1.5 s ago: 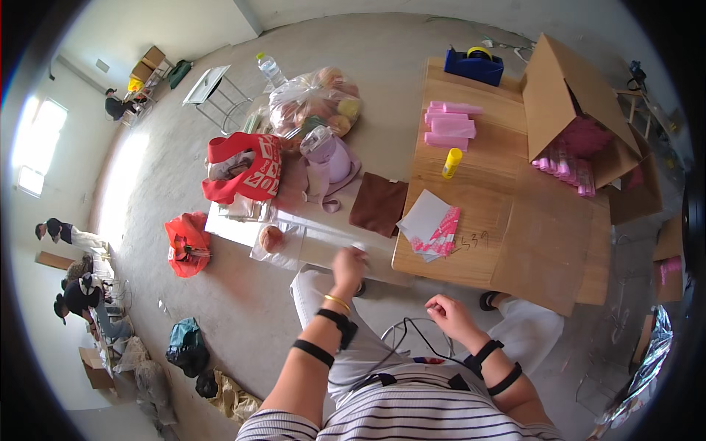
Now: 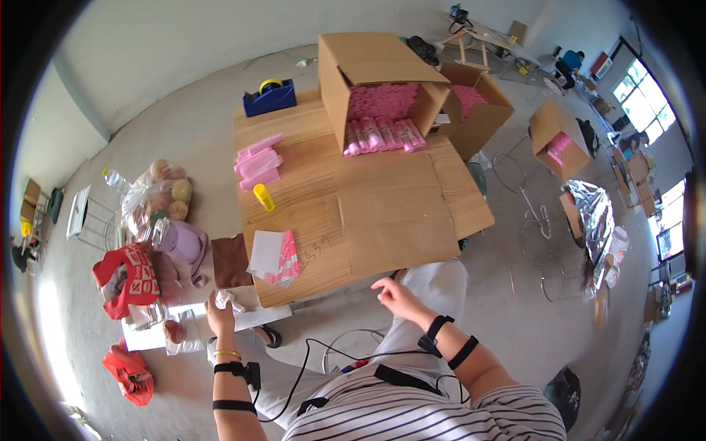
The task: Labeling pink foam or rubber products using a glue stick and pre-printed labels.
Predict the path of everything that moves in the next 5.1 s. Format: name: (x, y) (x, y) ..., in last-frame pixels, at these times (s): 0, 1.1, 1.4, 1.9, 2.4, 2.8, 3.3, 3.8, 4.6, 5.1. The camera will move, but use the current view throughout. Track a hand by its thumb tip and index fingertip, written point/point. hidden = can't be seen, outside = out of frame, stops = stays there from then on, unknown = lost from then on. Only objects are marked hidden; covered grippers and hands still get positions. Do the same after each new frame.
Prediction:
left hand: (227, 303)/(212, 291) (300, 299)/(298, 291) (303, 300)/(301, 292) (292, 306)/(290, 299) (292, 305)/(291, 297) (282, 297)/(280, 290) (374, 288)/(376, 277) (484, 362)/(474, 356) (209, 180)/(233, 167) (207, 274)/(214, 261)
right hand: (377, 297)/(375, 288) (453, 231)/(451, 235) (443, 235)/(442, 240) (446, 238)/(442, 245) (438, 240)/(437, 253) (404, 263)/(400, 268) (418, 136)/(408, 141) (479, 52)/(465, 47) (401, 167)/(403, 168) (368, 248)/(369, 247)

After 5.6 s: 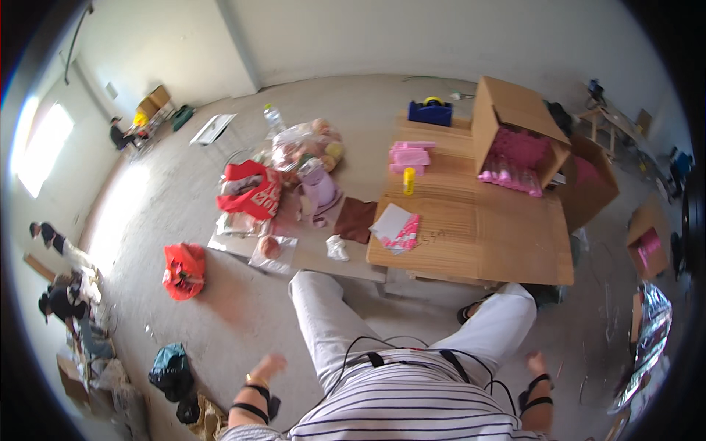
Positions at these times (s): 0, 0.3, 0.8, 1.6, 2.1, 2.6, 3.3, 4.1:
yellow glue stick: (408, 183) (408, 183) (408, 183) (408, 183) (408, 183) (408, 183) (457, 176) (459, 177)
yellow glue stick cap: (409, 172) (409, 172) (409, 172) (409, 172) (409, 172) (409, 172) (460, 166) (463, 167)
left hand: (280, 361)/(280, 359) (312, 369)/(314, 371) (340, 317)/(340, 320) (335, 347)/(335, 351) (351, 225)/(348, 223) (384, 237)/(370, 226) (389, 247)/(376, 227) (396, 173)/(395, 163)
right hand: (522, 357)/(521, 356) (468, 397)/(466, 401) (472, 392)/(473, 393) (496, 382)/(500, 379) (553, 259)/(547, 261) (439, 179)/(440, 173) (450, 182)/(458, 183) (452, 229)/(453, 224)

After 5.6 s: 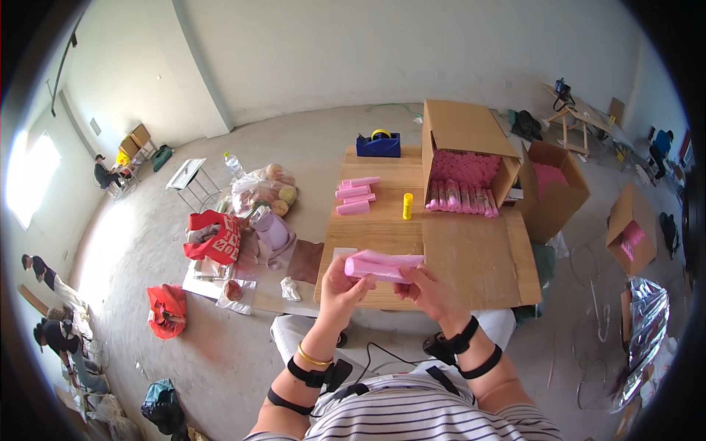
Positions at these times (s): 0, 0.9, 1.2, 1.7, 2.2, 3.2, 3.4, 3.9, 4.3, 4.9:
white-backed label sheet: (344, 252) (344, 252) (344, 252) (344, 252) (344, 252) (344, 261) (346, 253) (371, 256) (384, 267) (381, 291)
pink roll: (383, 267) (382, 284) (366, 261) (378, 299) (401, 271) (401, 278) (397, 262) (392, 247) stops
left hand: (373, 275)/(367, 259) (382, 294)/(380, 270) (350, 264)/(353, 259) (371, 294)/(369, 296) (344, 276)/(329, 273) (343, 274)/(326, 272) (342, 265)/(335, 262) (368, 273)/(363, 260) (382, 281)/(377, 268) (371, 278)/(371, 282)
right hand: (407, 264)/(396, 270) (393, 271)/(396, 267) (398, 276)/(388, 263) (391, 296)/(387, 294) (415, 269)/(411, 271) (416, 275)/(414, 274) (404, 262)/(406, 259) (405, 242)/(403, 241) (381, 258)/(386, 261) (394, 281)/(397, 287)

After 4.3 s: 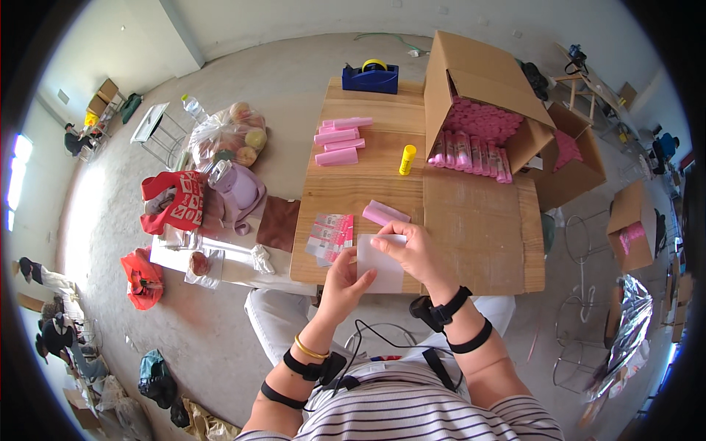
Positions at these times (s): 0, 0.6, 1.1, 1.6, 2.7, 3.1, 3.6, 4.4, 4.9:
yellow glue stick: (407, 161) (407, 161) (407, 161) (407, 164) (463, 315) (495, 259) (456, 261) (454, 251) (464, 257)
yellow glue stick cap: (409, 150) (409, 150) (409, 150) (410, 151) (438, 320) (442, 300) hidden hidden (422, 270)
white-backed label sheet: (381, 263) (374, 288) (375, 292) (406, 291) (451, 267) (447, 265) (440, 278) stops
left hand: (374, 269)/(367, 249) (359, 263)/(360, 266) (372, 282)/(372, 279) (402, 288)/(400, 278) (434, 329)/(419, 317) (433, 299)/(434, 287) (430, 311)/(428, 304) (433, 311)/(435, 298) (442, 283)/(440, 268)
right hand: (375, 241)/(380, 243) (389, 267)/(391, 271) (413, 231)/(412, 232) (402, 165)/(415, 153) (467, 303)/(463, 306) (492, 259)/(488, 254) (444, 264)/(451, 255) (447, 254)/(451, 253) (479, 250)/(463, 257)

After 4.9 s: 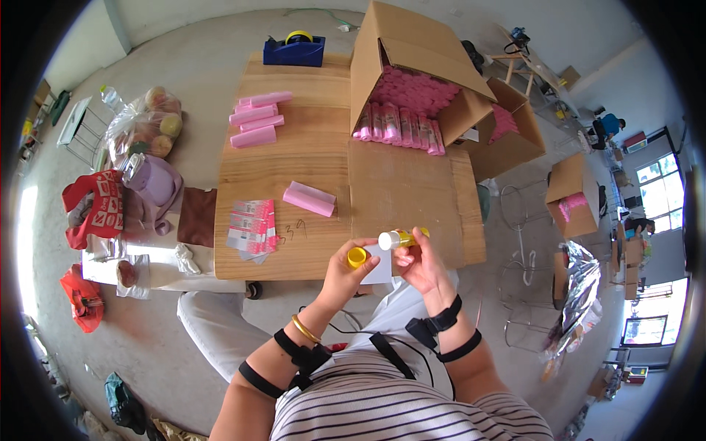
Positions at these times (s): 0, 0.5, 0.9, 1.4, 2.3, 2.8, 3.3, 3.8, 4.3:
yellow glue stick: (403, 238) (387, 288) (383, 301) (384, 299) (430, 240) (384, 240) (370, 230) (374, 243) (393, 238)
yellow glue stick cap: (357, 257) (350, 305) (344, 320) (352, 314) (356, 292) hidden hidden hidden hidden
left hand: (380, 266)/(377, 250) (383, 302)/(375, 271) (376, 314)/(365, 284) (376, 311)/(369, 283) (369, 298)/(369, 264) (365, 292)/(375, 269) stops
right hand: (417, 228)/(401, 236) (416, 258)/(384, 276) (408, 266)/(372, 292) (398, 268)/(373, 301) (436, 233)/(412, 229) (374, 244)/(378, 236) (366, 236)/(369, 226) (372, 248)/(374, 236) (383, 244)/(386, 236)

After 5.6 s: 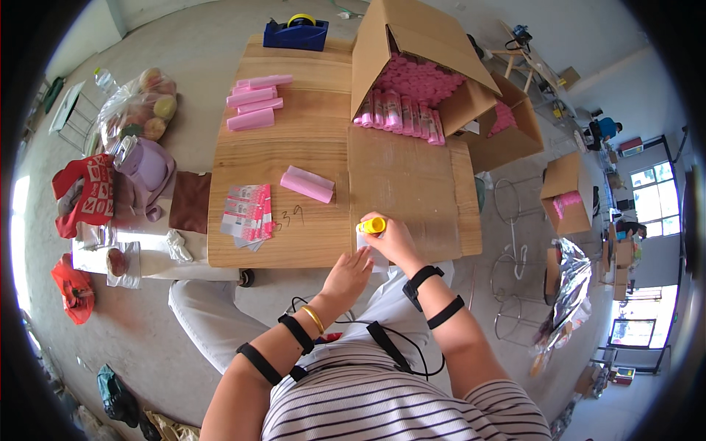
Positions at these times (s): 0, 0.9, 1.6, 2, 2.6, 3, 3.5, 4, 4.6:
yellow glue stick: (373, 226) (376, 227) (384, 224) (380, 225) (399, 229) (384, 222) (372, 228) (435, 226) (394, 261)
left hand: (360, 279)/(370, 260) (360, 279)/(370, 260) (360, 280)/(370, 259) (358, 280)/(370, 260) (359, 280)/(370, 260) (358, 280)/(369, 260) (356, 281)/(368, 261) (357, 280)/(370, 257) (374, 288)/(362, 276)
right hand: (366, 232)/(369, 222) (369, 233)/(372, 222) (376, 230)/(379, 221) (371, 230)/(375, 221) (389, 234)/(391, 224) (379, 229)/(382, 219) (369, 235)/(370, 224) (427, 231)/(425, 217) (399, 264)/(391, 252)

